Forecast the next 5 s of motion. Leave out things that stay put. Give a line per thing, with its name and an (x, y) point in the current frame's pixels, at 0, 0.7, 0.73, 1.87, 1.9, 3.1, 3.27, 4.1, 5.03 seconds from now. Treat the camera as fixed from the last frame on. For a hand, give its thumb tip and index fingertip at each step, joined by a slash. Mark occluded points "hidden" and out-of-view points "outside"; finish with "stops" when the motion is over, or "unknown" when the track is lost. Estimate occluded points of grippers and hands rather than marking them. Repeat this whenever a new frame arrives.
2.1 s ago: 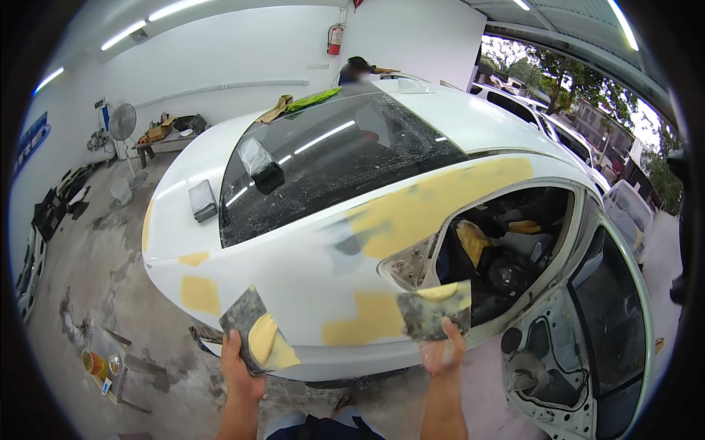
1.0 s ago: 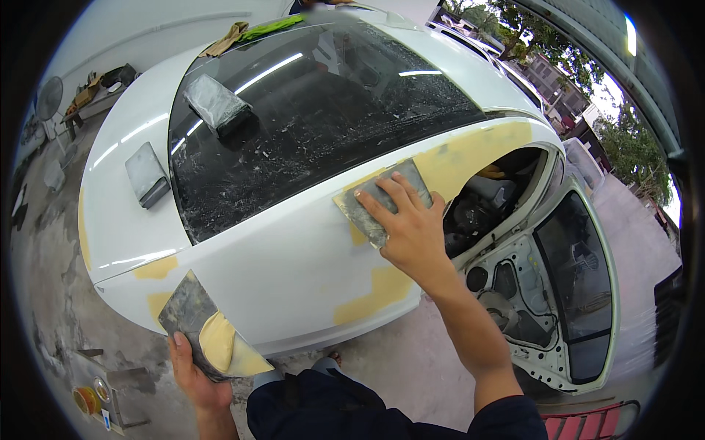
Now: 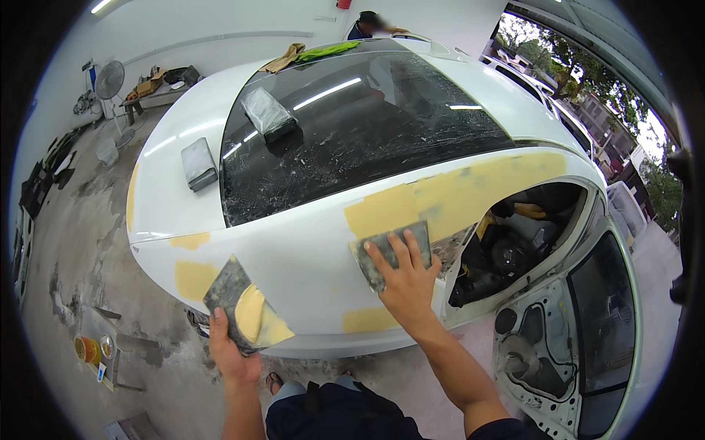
metal putty plate with a blob of yellow filler: (245, 307) (225, 303) (225, 303) (231, 313) (232, 313) (222, 323) (226, 320) (239, 335) (222, 329)
gray metal putty spreader: (393, 254) (372, 231) (375, 237) (383, 241) (384, 248) (382, 238) (387, 274) (415, 205) (381, 233)
left hand: (213, 311)/(224, 293) (196, 302)/(208, 287) (194, 303)/(208, 287) (199, 314)/(215, 298) (200, 314)/(217, 298) (191, 323)/(210, 306) (196, 320)/(212, 304) (205, 337)/(220, 321) (193, 330)/(209, 314)
right hand: (385, 273)/(369, 248) (369, 255)/(348, 227) (371, 263)/(352, 235) (380, 266)/(357, 242) (381, 272)/(359, 248) (381, 262)/(360, 238) (385, 292)/(368, 271) (417, 231)/(396, 201) (383, 257)/(356, 232)

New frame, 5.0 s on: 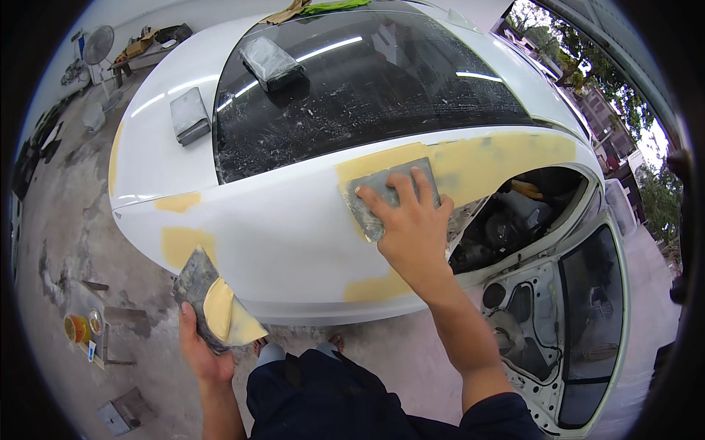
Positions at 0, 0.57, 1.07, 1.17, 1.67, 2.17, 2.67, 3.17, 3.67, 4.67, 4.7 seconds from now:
metal putty plate with a blob of yellow filler: (214, 301) (224, 292) (217, 303) (211, 302) (222, 297) (255, 289) (230, 307) (248, 300) (334, 269) (280, 255) (281, 255)
gray metal putty spreader: (393, 197) (402, 269) (387, 173) (387, 173) (398, 237) (447, 216) (443, 166) (440, 215) (482, 275) (475, 198) (471, 207)
left hand: (181, 305)/(198, 285) (190, 296)/(208, 273) (185, 306)/(201, 285) (182, 307)/(200, 287) (189, 297)/(207, 278) (219, 288)/(235, 267) (197, 308)/(219, 289) (211, 300)/(231, 279) (297, 269)/(303, 247) (245, 267)/(246, 239) (248, 268)/(250, 239)
right hand: (393, 222)/(366, 193) (402, 291)/(385, 266) (392, 199)/(362, 171) (392, 197)/(363, 173) (397, 262)/(376, 240) (445, 244)/(432, 209) (443, 194)/(432, 155) (435, 241)/(434, 208) (456, 295)/(470, 269) (466, 216)/(466, 189) (464, 224)/(463, 198)

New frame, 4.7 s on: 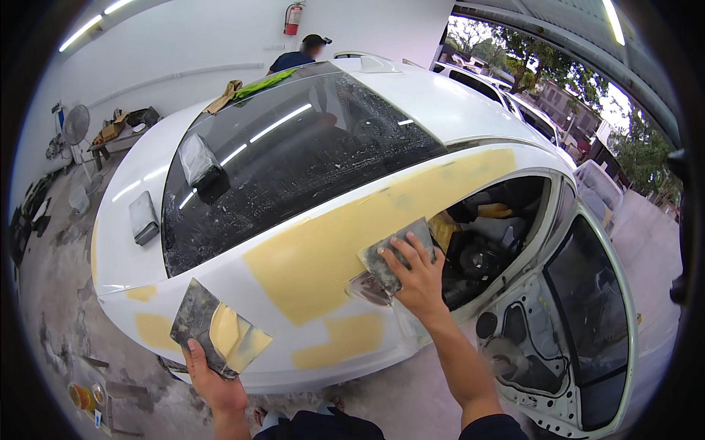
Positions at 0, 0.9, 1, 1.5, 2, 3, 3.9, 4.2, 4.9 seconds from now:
metal putty plate with a blob of yellow filler: (217, 329) (272, 295) (262, 317) (231, 336) (234, 336) (403, 260) (293, 321) (258, 348) (268, 346)
gray metal putty spreader: (397, 255) (423, 220) (420, 204) (420, 251) (427, 194) (502, 270) (449, 176) (470, 219) (486, 175)
left hand: (190, 340)/(193, 318) (244, 325)/(234, 298) (234, 342)/(224, 319) (204, 353)/(201, 336) (206, 355)/(203, 339) (380, 267)/(372, 242) (269, 346)/(254, 326) (249, 368)/(220, 353) (245, 372)/(231, 349)
right hand: (396, 273)/(382, 250) (423, 242)/(409, 220) (422, 225)/(406, 201) (416, 268)/(409, 242) (424, 217)/(419, 192) (488, 289)/(493, 263) (460, 198)/(441, 171) (463, 229)/(462, 203) (488, 198)/(480, 170)

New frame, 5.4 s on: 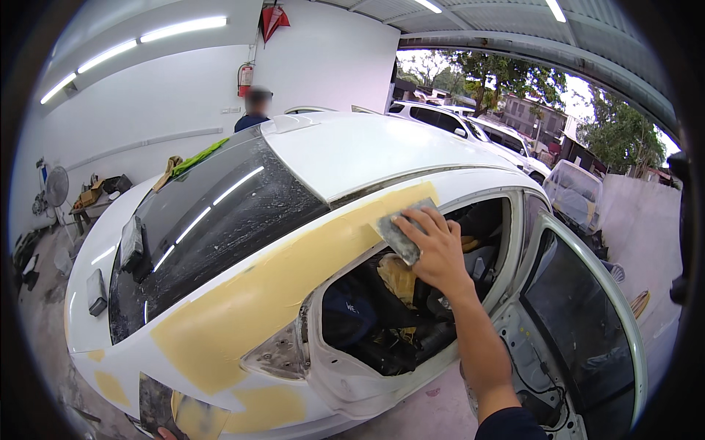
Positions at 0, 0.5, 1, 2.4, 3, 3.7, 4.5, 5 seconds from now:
metal putty plate with a blob of yellow filler: (181, 410) (219, 403) (373, 339) hidden hidden hidden hidden hidden
gray metal putty spreader: (407, 229) (426, 281) (436, 323) (427, 230) (405, 242) (393, 210) (423, 213) (431, 196)
left hand: (158, 427)/(158, 410) (194, 406)/(197, 380) (347, 342)/(341, 314) unknown
right hand: (413, 255)/(393, 225) (420, 301)/(418, 267) (428, 356)/(417, 335) (439, 245)/(418, 215) (408, 264)/(397, 234) (412, 232)/(388, 207) (436, 232)/(418, 206) (450, 214)/(431, 188)

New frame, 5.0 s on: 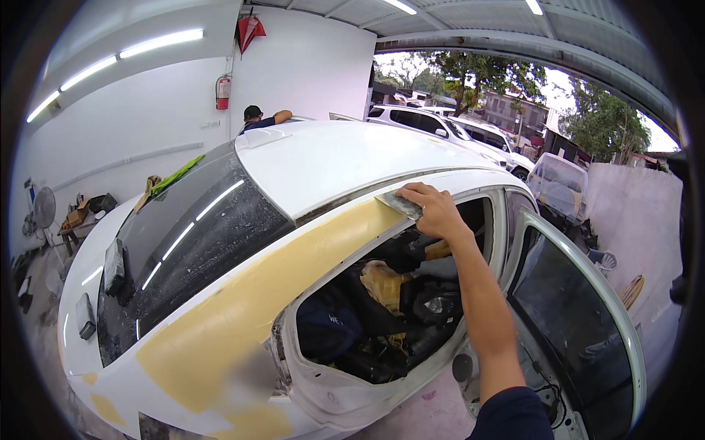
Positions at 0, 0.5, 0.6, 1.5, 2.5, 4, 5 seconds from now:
metal putty plate with a blob of yellow filler: hidden (159, 431) (159, 429) (296, 384) (305, 416) (230, 438) outside
gray metal putty spreader: (403, 203) (416, 195) (408, 203) (432, 257) (446, 301) (394, 294) (346, 212)
right hand: (424, 221)/(403, 196) (434, 214)/(411, 189) (430, 219)/(407, 193) (445, 273)/(424, 261) (450, 319)/(435, 302) (419, 298)/(391, 286) (379, 220)/(340, 208)

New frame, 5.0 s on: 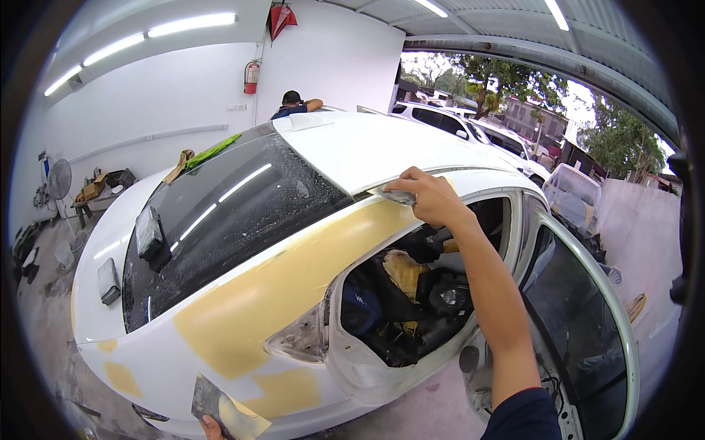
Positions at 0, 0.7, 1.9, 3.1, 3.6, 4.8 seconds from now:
metal putty plate with a blob of yellow filler: (227, 410) (226, 406) (245, 366) (310, 370) (210, 400) (194, 429)
gray metal putty spreader: (395, 194) (402, 251) (406, 250) (372, 397) (389, 218) (416, 236)
left hand: (205, 415)/(210, 396) (203, 409)/(211, 392) (209, 368)/(222, 343) (275, 371)/(282, 355) (183, 400)/(190, 382) (174, 435)/(181, 417)
right hand: (424, 203)/(391, 190) (416, 272)/(394, 258) (408, 275)/(392, 257) (371, 415)/(362, 405) (407, 235)/(390, 208) (413, 246)/(406, 216)

